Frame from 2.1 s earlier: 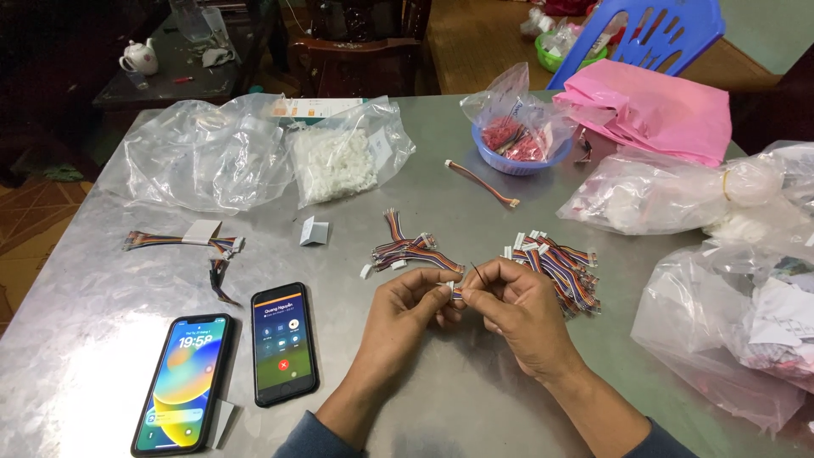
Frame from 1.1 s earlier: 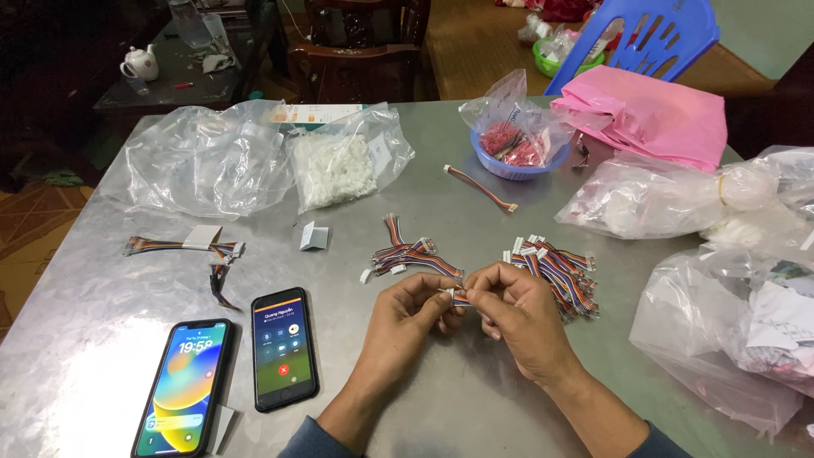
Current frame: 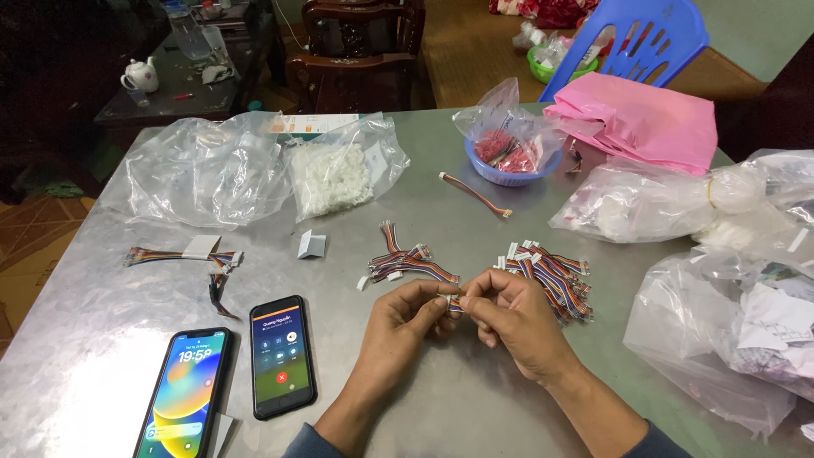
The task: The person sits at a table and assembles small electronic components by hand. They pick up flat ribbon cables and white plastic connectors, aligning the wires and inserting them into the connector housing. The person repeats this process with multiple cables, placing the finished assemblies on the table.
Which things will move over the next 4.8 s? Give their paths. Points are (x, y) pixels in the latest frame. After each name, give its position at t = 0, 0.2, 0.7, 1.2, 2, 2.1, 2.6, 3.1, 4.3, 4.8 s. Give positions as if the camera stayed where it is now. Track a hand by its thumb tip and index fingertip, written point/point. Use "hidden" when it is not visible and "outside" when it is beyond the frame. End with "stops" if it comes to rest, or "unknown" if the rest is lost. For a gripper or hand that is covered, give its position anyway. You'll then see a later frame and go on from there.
multicolored ribbon cable: (468, 303) (468, 304) (526, 314) (534, 282) hidden hidden hidden hidden hidden hidden
white plastic connector: (449, 302) (449, 303) (502, 272) (498, 262) hidden hidden hidden hidden hidden hidden
multicolored ribbon cable: (425, 267) (425, 267) (425, 267) (419, 272) (436, 283) (461, 289) (455, 279) (472, 291) stops
white plastic connector: (394, 275) (394, 275) (394, 275) (399, 278) hidden hidden hidden hidden (438, 294) (434, 291)
left hand: (446, 301)/(461, 294) (445, 300)/(460, 294) (384, 305)/(399, 255) (412, 316)/(417, 288) (415, 301)/(416, 290) (426, 295)/(424, 291) (446, 303)/(445, 323) (453, 315)/(459, 321) (439, 297)/(444, 289) (437, 295)/(436, 284)
right hand: (461, 298)/(471, 309) (458, 299)/(465, 307) (510, 274)/(521, 283) (449, 310)/(437, 287) (466, 292)/(463, 294) (462, 289)/(466, 295) (445, 299)/(454, 310) (463, 280)/(470, 284) (455, 297)/(458, 296) (453, 295)/(453, 296)

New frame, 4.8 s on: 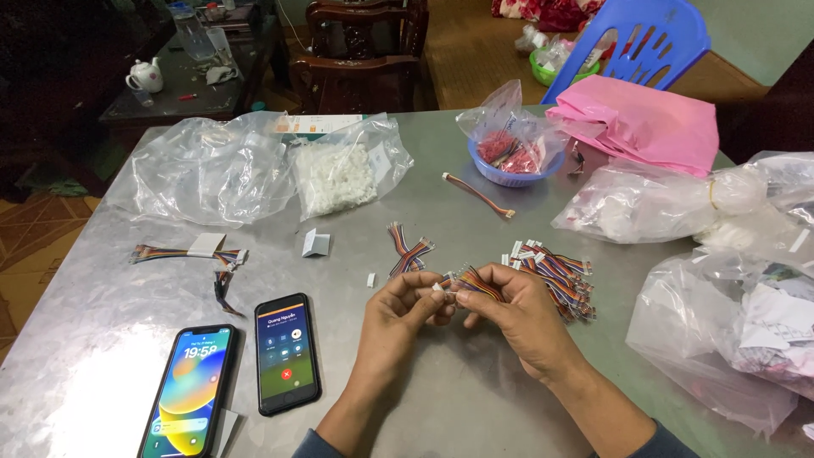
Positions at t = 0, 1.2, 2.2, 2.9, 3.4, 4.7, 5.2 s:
left hand: (441, 293)/(440, 282) (442, 294)/(446, 291) (445, 301)/(452, 284) stops
right hand: (458, 293)/(457, 294) (450, 304)/(450, 304) (460, 298)/(467, 299) (461, 305)/(471, 305) stops

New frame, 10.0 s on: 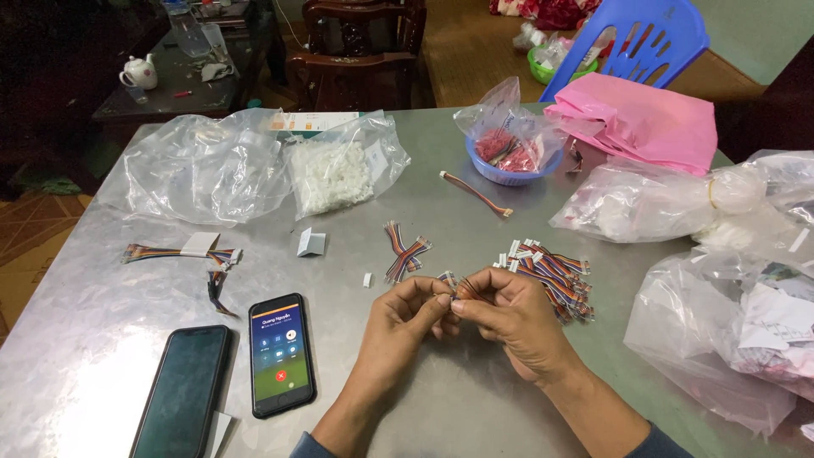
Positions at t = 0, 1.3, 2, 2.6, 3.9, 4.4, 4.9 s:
right hand: (454, 304)/(462, 301) (452, 304)/(467, 310) (461, 300)/(475, 306) (458, 304)/(476, 310) (462, 299)/(466, 304) stops

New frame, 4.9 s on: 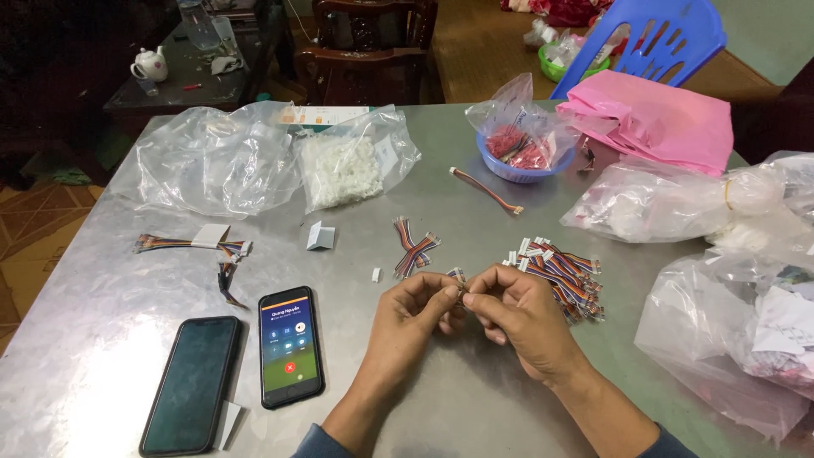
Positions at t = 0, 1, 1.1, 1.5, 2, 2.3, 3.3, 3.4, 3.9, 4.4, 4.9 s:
multicolored ribbon cable: (471, 294) (474, 292) (475, 292) (473, 292) (473, 293) (470, 296) (469, 298) (469, 298) (470, 298) (512, 313) (522, 311)
white plastic connector: (459, 291) (456, 295) (455, 294) (456, 294) (456, 294) (456, 295) (456, 294) (457, 294) (454, 294) (473, 275) (495, 284)
multicolored ribbon cable: hidden hidden hidden hidden hidden hidden hidden hidden hidden (440, 283) (451, 297)
left hand: (457, 289)/(462, 295) (455, 294)/(467, 286) (455, 294)/(467, 286) (455, 293)/(467, 287) (455, 294)/(467, 289) (455, 295)/(465, 289) (454, 294)/(463, 289) (453, 293)/(463, 288) (450, 293)/(462, 288) (423, 283)/(436, 268) (426, 303)/(439, 293)
right hand: (465, 299)/(475, 306) (469, 297)/(482, 303) (469, 297)/(481, 304) (466, 295)/(476, 301) (469, 291)/(479, 292) (469, 293)/(479, 302) (467, 296)/(473, 304) (465, 296)/(472, 303) (462, 295)/(467, 303) (478, 280)/(482, 287) (479, 292)/(486, 278)

